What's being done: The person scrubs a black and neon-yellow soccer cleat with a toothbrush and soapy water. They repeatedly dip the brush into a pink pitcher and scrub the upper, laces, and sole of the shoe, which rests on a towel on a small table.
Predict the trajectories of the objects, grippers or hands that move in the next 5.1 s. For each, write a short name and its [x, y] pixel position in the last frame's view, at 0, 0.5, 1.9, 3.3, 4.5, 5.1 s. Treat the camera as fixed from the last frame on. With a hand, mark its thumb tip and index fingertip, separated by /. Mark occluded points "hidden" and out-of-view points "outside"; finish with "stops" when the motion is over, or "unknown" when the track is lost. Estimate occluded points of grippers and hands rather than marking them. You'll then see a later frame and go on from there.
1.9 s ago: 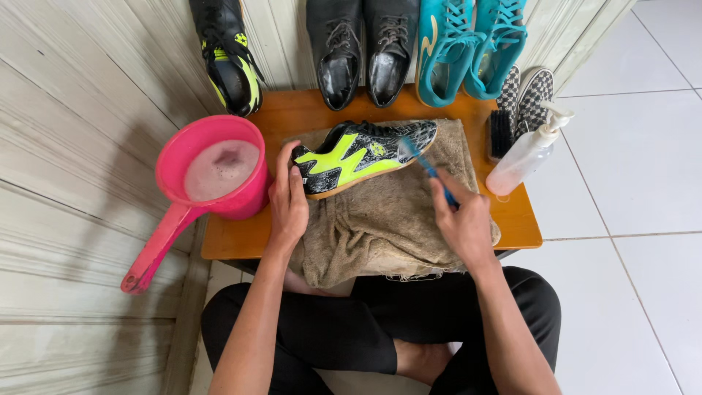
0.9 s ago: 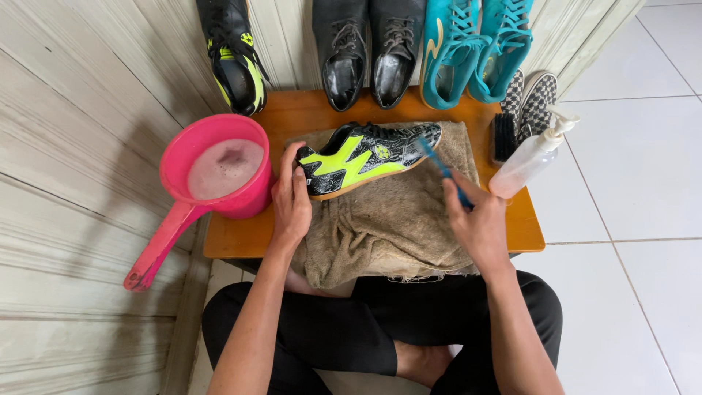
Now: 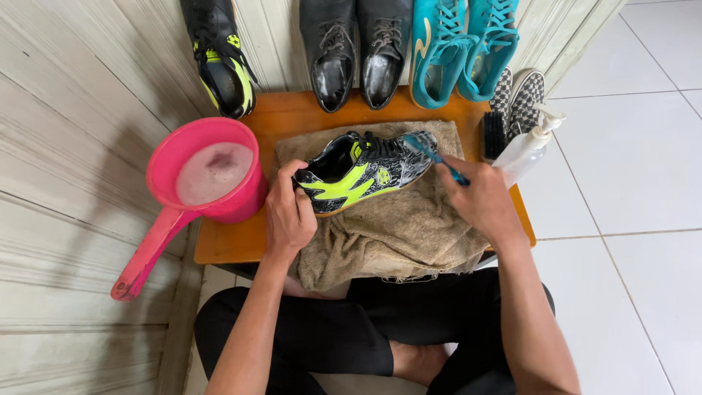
blue toothbrush: [437, 159] [410, 187] [376, 196] [421, 188] stops
left hand: [297, 194]/[305, 166] [296, 192]/[304, 164] [292, 184]/[301, 151] [326, 171]/[307, 150] [318, 167]/[307, 161] [317, 168]/[308, 163]
right hand: [435, 173]/[433, 163] [415, 203]/[415, 192] [377, 213]/[374, 197] [426, 202]/[422, 190] [431, 207]/[428, 195] [432, 203]/[428, 192]

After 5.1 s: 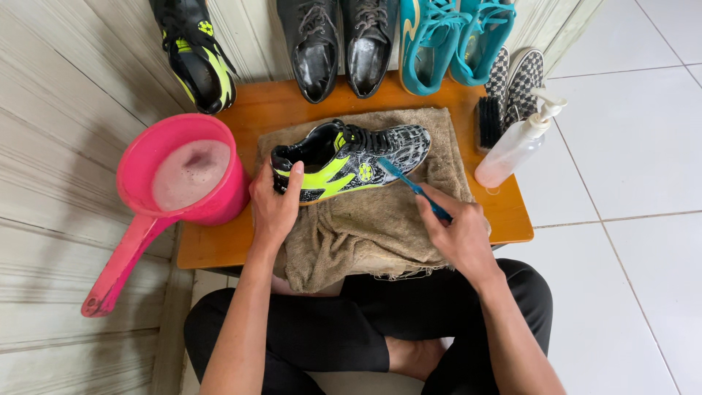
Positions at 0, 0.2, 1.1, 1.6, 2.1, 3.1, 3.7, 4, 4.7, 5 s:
blue toothbrush: [415, 188] [418, 185] [435, 168] [425, 152] [442, 153] [428, 169] [438, 164] [440, 162] [390, 185] [394, 176]
left hand: [301, 165]/[292, 160] [302, 165]/[291, 160] [302, 165]/[291, 161] [302, 165]/[291, 160] [300, 163]/[291, 159] [293, 150]/[290, 156] [292, 151]/[289, 155] [293, 152]/[289, 155] stops
right hand: [423, 199]/[419, 187] [425, 199]/[422, 186] [436, 184]/[438, 172] [425, 166]/[427, 157] [444, 168]/[448, 159] [432, 182]/[432, 170] [441, 178]/[442, 167] [445, 178]/[448, 168] [396, 200]/[395, 191] [394, 193]/[395, 185]

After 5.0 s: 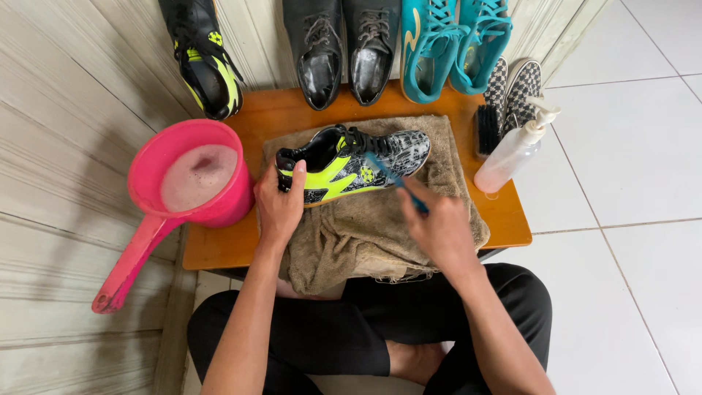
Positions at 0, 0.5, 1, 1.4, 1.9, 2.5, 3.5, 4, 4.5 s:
blue toothbrush: [396, 181] [420, 184] [425, 177] [425, 179] [428, 175] [438, 167] [423, 184] [401, 195] [379, 185]
left hand: [301, 161]/[295, 163] [301, 161]/[296, 165] [300, 161]/[296, 164] [298, 155]/[296, 161] [294, 132]/[290, 149] [298, 141]/[291, 154] [306, 171]/[299, 170] stops
right hand: [396, 197]/[396, 189] [421, 196]/[419, 186] [428, 191]/[428, 181] [429, 196]/[428, 184] [430, 187]/[425, 176] [440, 181]/[436, 169] [426, 199]/[424, 189] [400, 209]/[397, 199] [380, 201]/[379, 191]

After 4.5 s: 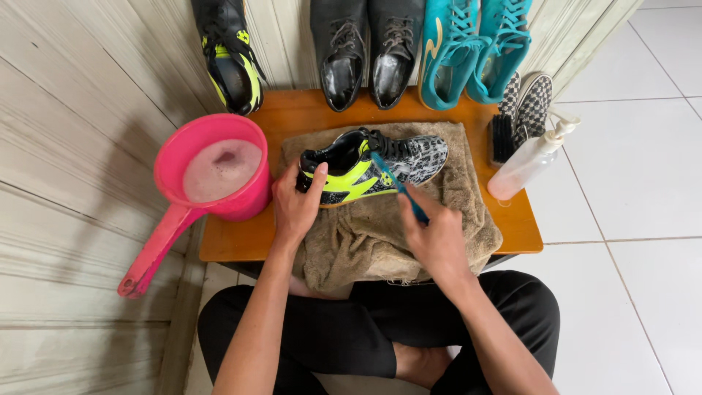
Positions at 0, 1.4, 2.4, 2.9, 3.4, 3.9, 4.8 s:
blue toothbrush: [398, 185] [402, 208] [356, 199] [354, 187] [363, 193] [360, 202] [369, 204]
left hand: [327, 165]/[318, 167] [323, 159]/[318, 167] [313, 155]/[317, 164] stops
right hand: [398, 201]/[397, 191] [406, 224]/[403, 208] [362, 215]/[358, 199] [362, 206]/[359, 189] [371, 208]/[369, 192] [368, 218]/[365, 202] [376, 220]/[370, 204]

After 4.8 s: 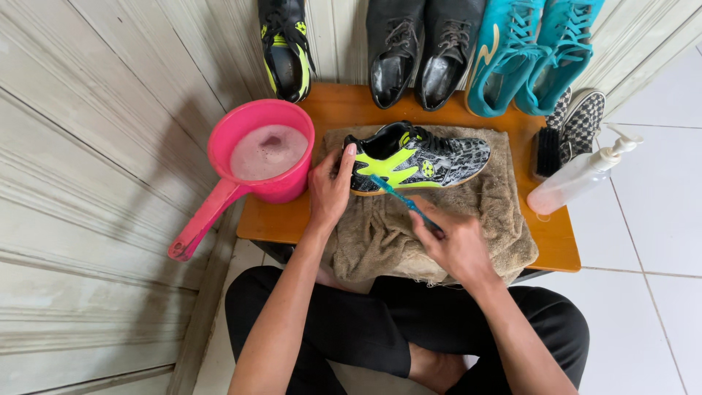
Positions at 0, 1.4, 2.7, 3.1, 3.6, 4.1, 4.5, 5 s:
black and neon-yellow soccer cleat: [416, 158] [416, 159] [416, 161] [416, 162] [411, 173] [413, 154] [415, 152] [417, 160]
blue toothbrush: [407, 203] [432, 194] [299, 128] [293, 120] [340, 123] [427, 194] [419, 189] [449, 191]
left hand: [357, 146]/[357, 165] [355, 144]/[359, 160] [340, 165]/[349, 177] [340, 165]/[348, 176] [375, 184]/[350, 135] [366, 155]/[355, 130] [368, 155]/[357, 131] [372, 166]/[361, 143]
right hand: [412, 219]/[408, 203] [434, 209]/[430, 193] [294, 134]/[299, 131] [290, 123]/[294, 121] [351, 130]/[350, 133] [432, 208]/[426, 198] [422, 203]/[422, 188] [450, 205]/[447, 194]

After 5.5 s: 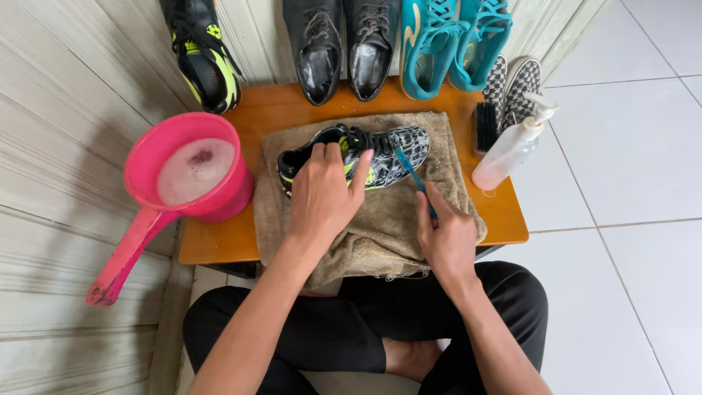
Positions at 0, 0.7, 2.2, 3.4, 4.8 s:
black and neon-yellow soccer cleat: [355, 159] [356, 165] [340, 159] [343, 165] [341, 165]
blue toothbrush: [417, 182] [430, 183] [407, 188] [416, 181] [418, 203]
left hand: [372, 159]/[342, 161] [378, 166]/[360, 160] [341, 145]/[335, 156] [344, 164]/[340, 153] [349, 168]/[342, 160]
right hand: [420, 198]/[424, 186] [436, 195]/[435, 185] [412, 203]/[411, 186] [420, 195]/[419, 185] [416, 214]/[417, 202]

